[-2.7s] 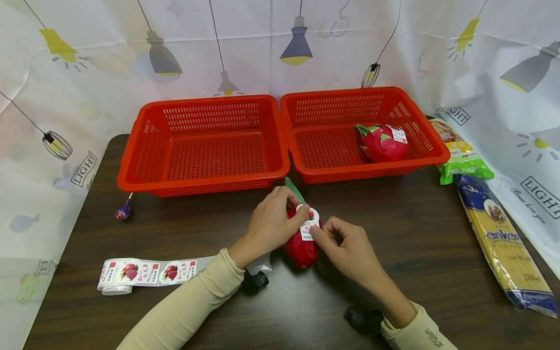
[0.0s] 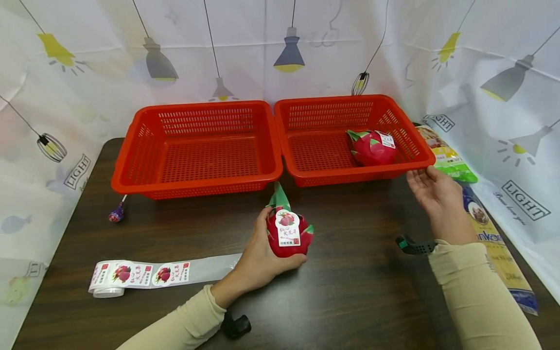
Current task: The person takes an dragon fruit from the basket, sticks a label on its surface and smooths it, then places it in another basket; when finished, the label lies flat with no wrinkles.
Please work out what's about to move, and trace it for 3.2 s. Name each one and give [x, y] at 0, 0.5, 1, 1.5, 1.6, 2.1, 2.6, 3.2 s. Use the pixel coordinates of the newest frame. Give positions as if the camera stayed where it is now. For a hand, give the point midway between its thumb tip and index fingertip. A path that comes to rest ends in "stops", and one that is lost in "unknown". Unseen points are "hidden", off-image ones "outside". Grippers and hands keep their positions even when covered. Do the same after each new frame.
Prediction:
red dragon fruit with white label: [288, 233] [289, 254] [314, 187] [337, 135] [339, 133] [334, 147] [336, 149] [332, 152]
left hand: [297, 227] [299, 244] [323, 181] [344, 134] [348, 132] [342, 143] [342, 144] [340, 148]

